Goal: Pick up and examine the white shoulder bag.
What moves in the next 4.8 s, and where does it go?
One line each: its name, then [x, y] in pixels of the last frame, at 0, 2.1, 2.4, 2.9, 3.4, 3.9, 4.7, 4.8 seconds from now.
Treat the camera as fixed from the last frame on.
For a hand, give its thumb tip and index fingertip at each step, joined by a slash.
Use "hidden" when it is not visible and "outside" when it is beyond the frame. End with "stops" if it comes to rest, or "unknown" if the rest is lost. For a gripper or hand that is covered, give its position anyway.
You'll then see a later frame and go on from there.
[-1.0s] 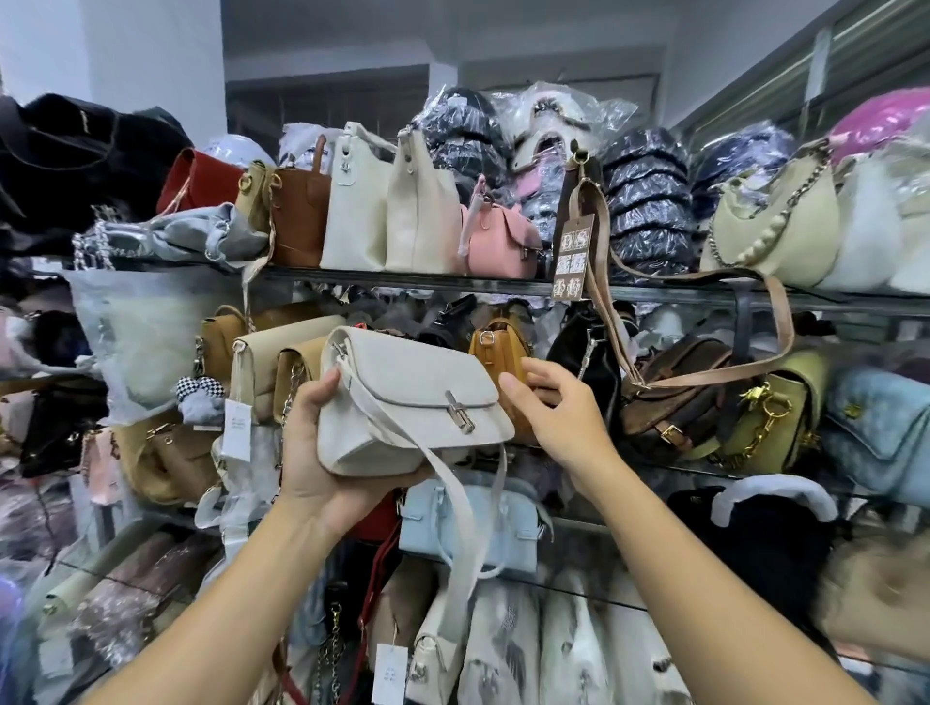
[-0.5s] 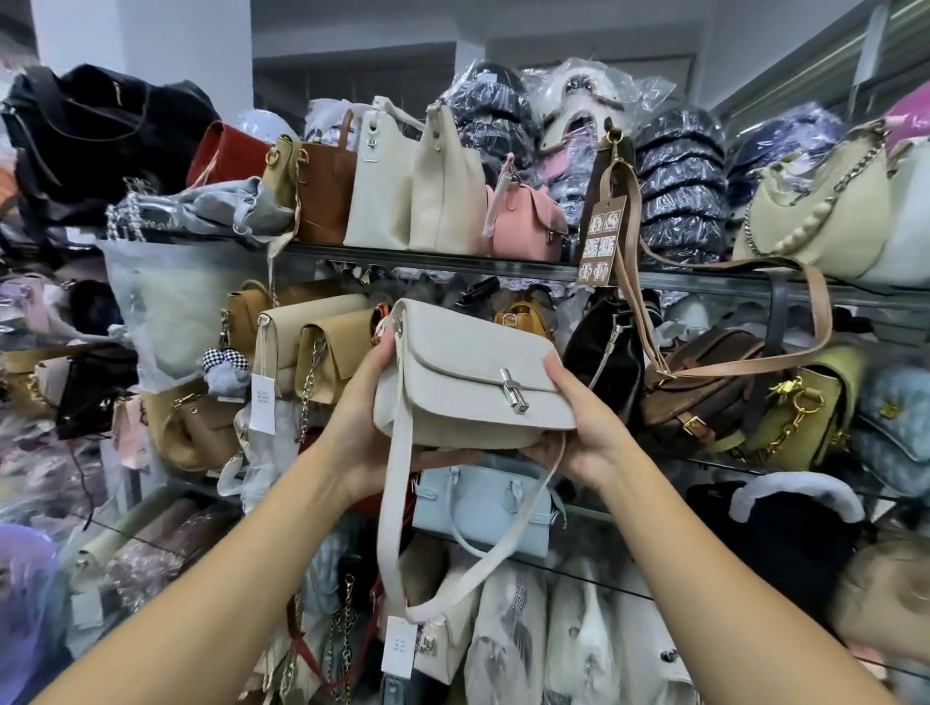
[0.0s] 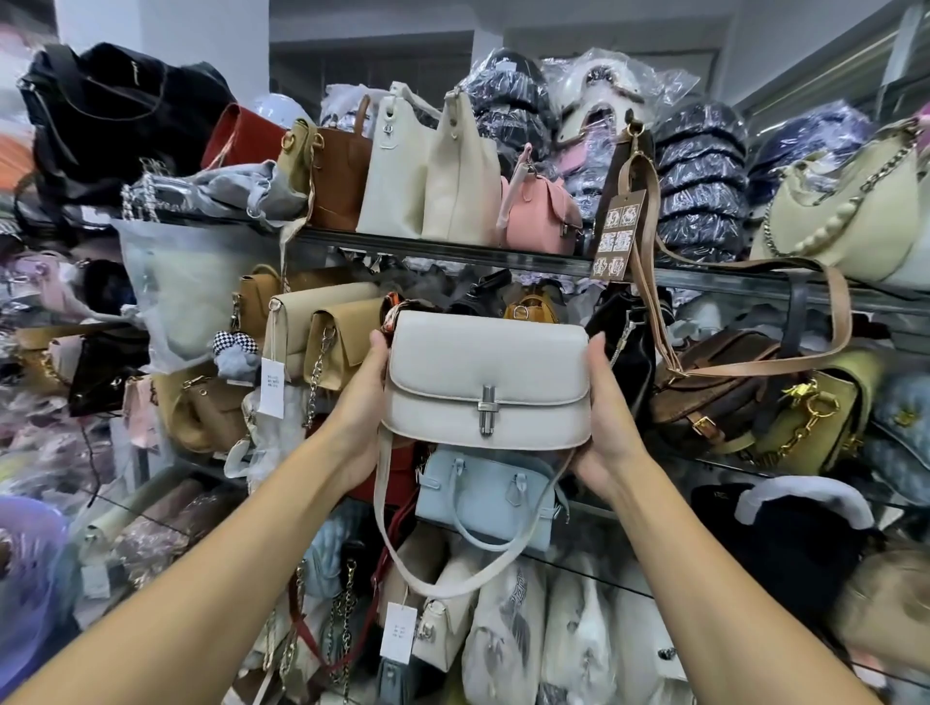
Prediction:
white shoulder bag with silver clasp: [488, 381] [515, 433] [477, 426] [465, 432] [470, 431] [516, 434] [493, 417] [485, 414]
left hand: [375, 331]/[432, 345] [360, 326]/[446, 345] [345, 329]/[434, 353] [337, 342]/[423, 369] [333, 348]/[403, 386] [373, 329]/[457, 377] [445, 359]/[439, 381] [439, 348]/[435, 378]
right hand: [589, 338]/[541, 348] [614, 339]/[540, 385] [609, 326]/[526, 383] [605, 332]/[518, 394] [600, 363]/[532, 396] [568, 426]/[551, 437] [609, 375]/[531, 395] [623, 366]/[530, 379]

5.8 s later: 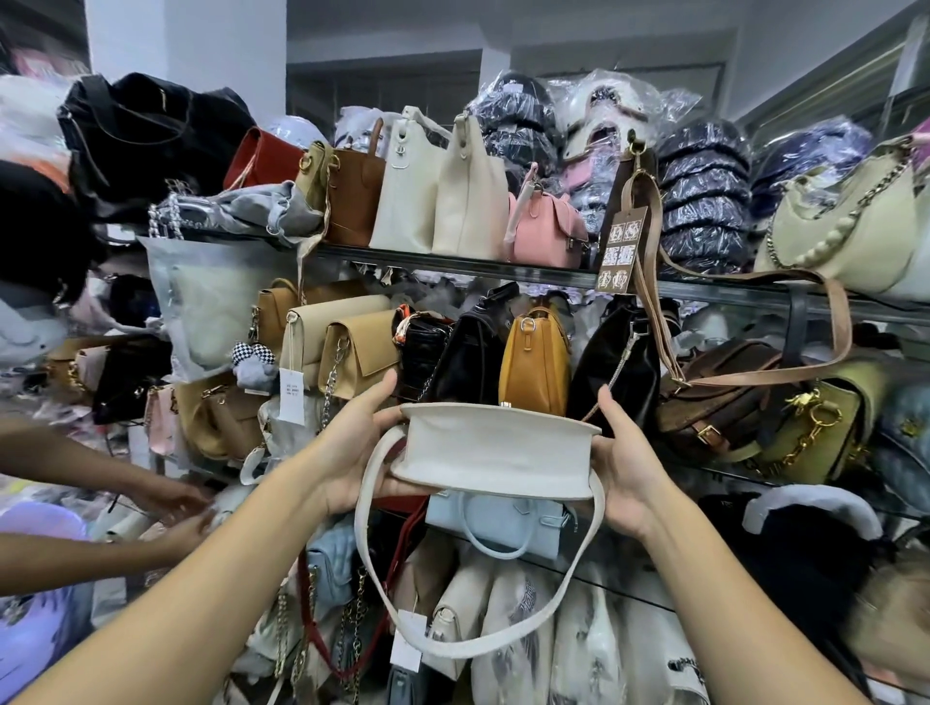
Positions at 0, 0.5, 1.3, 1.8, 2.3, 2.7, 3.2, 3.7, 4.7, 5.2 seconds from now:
white shoulder bag with silver clasp: [496, 451] [518, 451] [493, 439] [456, 428] [455, 425] [470, 406] [518, 412] [506, 459] [588, 536] [639, 561]
left hand: [399, 375]/[436, 421] [384, 344]/[436, 389] [347, 352]/[423, 401] [335, 368]/[396, 418] [334, 367]/[397, 423] [339, 358]/[416, 422] [361, 340]/[437, 408] [455, 414]/[446, 386] [529, 538]/[535, 477] [585, 555]/[583, 509]
right hand: [594, 387]/[540, 438] [643, 405]/[554, 440] [660, 382]/[558, 419] [647, 365]/[548, 399] [639, 371]/[544, 406] [637, 379]/[545, 424] [644, 414]/[559, 435] [580, 433]/[563, 429] [637, 559]/[653, 520] [683, 584]/[702, 544]

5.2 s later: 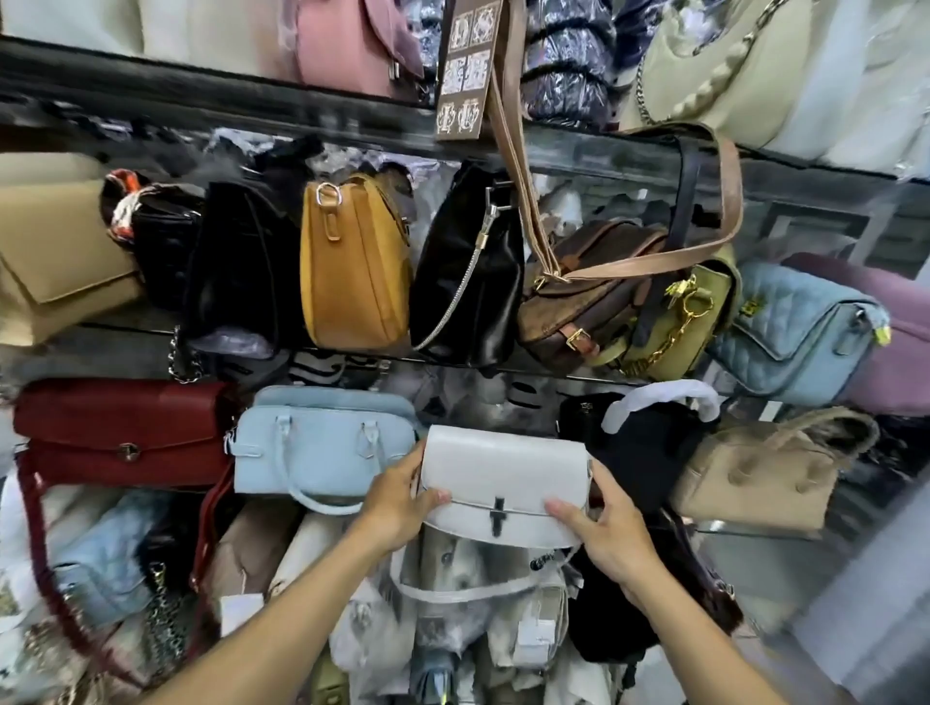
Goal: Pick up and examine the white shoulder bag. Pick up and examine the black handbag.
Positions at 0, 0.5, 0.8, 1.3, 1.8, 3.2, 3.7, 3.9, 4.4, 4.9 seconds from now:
white shoulder bag with silver clasp: [503, 487] [497, 476] [486, 473] [477, 468] [477, 465] [451, 465] stops
black handbag with white-wrapped handles: [642, 446] [642, 446] [642, 446] [642, 446] [642, 446] [640, 458] [641, 467] [639, 472] [669, 479] [754, 579]
left hand: [443, 493]/[439, 439] [448, 466]/[424, 434] [445, 462]/[410, 440] [421, 506]/[395, 475] [417, 480]/[405, 449] [632, 472]/[569, 401] [636, 483]/[580, 418] [618, 485]/[583, 422] [648, 489]/[605, 426] [715, 511]/[728, 466]
right hand: [547, 503]/[565, 456] [539, 486]/[563, 437] [529, 483]/[553, 447] [517, 476]/[543, 447] [530, 479]/[553, 451] [665, 462]/[683, 392] [666, 481]/[675, 406] [668, 488]/[678, 407] [702, 497]/[707, 412] [784, 586]/[792, 459]

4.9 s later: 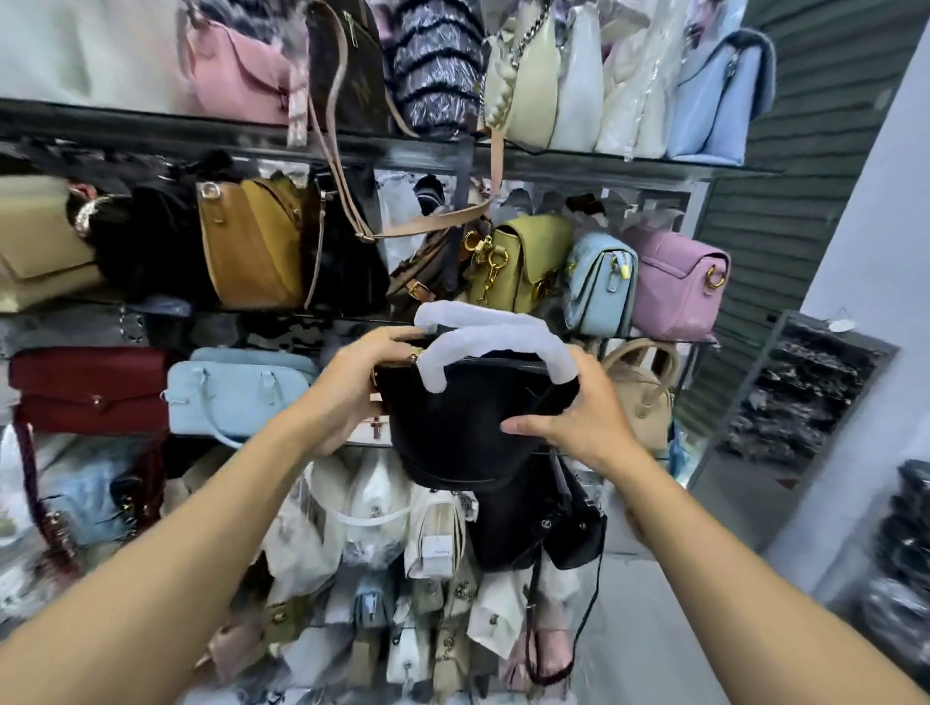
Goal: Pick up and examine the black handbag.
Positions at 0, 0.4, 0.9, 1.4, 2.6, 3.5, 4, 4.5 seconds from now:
black handbag with white-wrapped handles: [469, 416] [451, 419] [435, 398] [423, 394] [414, 364] [426, 404] stops
left hand: [415, 361]/[440, 341] [393, 287]/[424, 350] [327, 279]/[379, 339] [314, 265]/[367, 327] [279, 254]/[349, 311] [322, 317]/[302, 397] [363, 401]/[329, 400] [339, 418]/[331, 415]
right hand: [498, 424]/[530, 354] [490, 440]/[520, 346] [509, 400]/[491, 349] [453, 457]/[444, 352] [507, 314]/[446, 342] [547, 327]/[487, 333] [540, 334]/[476, 347] [537, 336]/[475, 351]

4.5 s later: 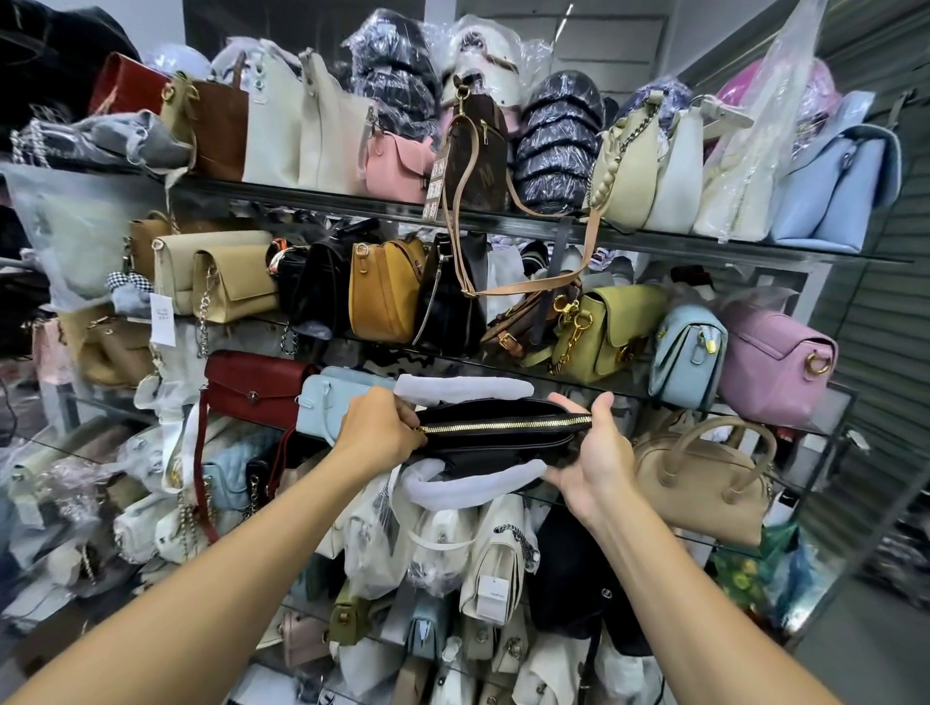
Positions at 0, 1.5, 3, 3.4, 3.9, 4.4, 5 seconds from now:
black handbag with white-wrapped handles: [491, 438] [467, 450] [432, 445] [433, 441] [447, 446] [483, 439] [502, 440]
left hand: [422, 437]/[416, 432] [493, 421]/[490, 437] [533, 414]/[536, 430] [533, 409]/[530, 427] [506, 413]/[504, 431] [481, 417]/[475, 435] [438, 426]/[433, 441]
right hand: [605, 394]/[545, 399] [563, 396]/[517, 392] [556, 397]/[513, 387] [553, 391]/[511, 380] [563, 384]/[521, 374] [586, 386]/[544, 375] [614, 391]/[569, 378]

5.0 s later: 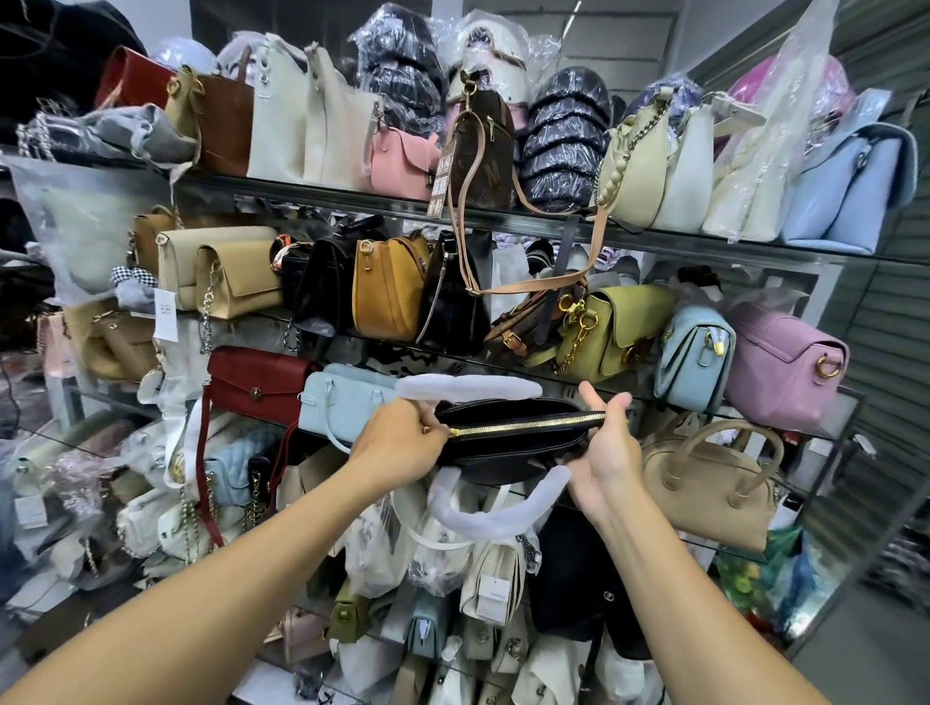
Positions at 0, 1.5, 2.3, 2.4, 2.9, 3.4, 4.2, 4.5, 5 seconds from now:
black handbag with white-wrapped handles: [506, 440] [470, 409] [481, 390] [487, 391] [490, 385] [466, 380] [453, 356] [448, 369] [462, 366]
left hand: [441, 425]/[435, 441] [433, 374]/[418, 353] [365, 299]/[448, 313] [359, 296]/[447, 309] [370, 288]/[451, 298] [403, 302]/[450, 318] [387, 296]/[423, 310] [385, 310]/[407, 323] [392, 296]/[410, 309]
right hand: [620, 393]/[574, 379] [577, 367]/[550, 359] [582, 354]/[516, 358] [582, 357]/[519, 358] [584, 352]/[526, 349] [567, 340]/[506, 335] [540, 287]/[525, 291] [535, 285]/[523, 303] [542, 301]/[502, 324]

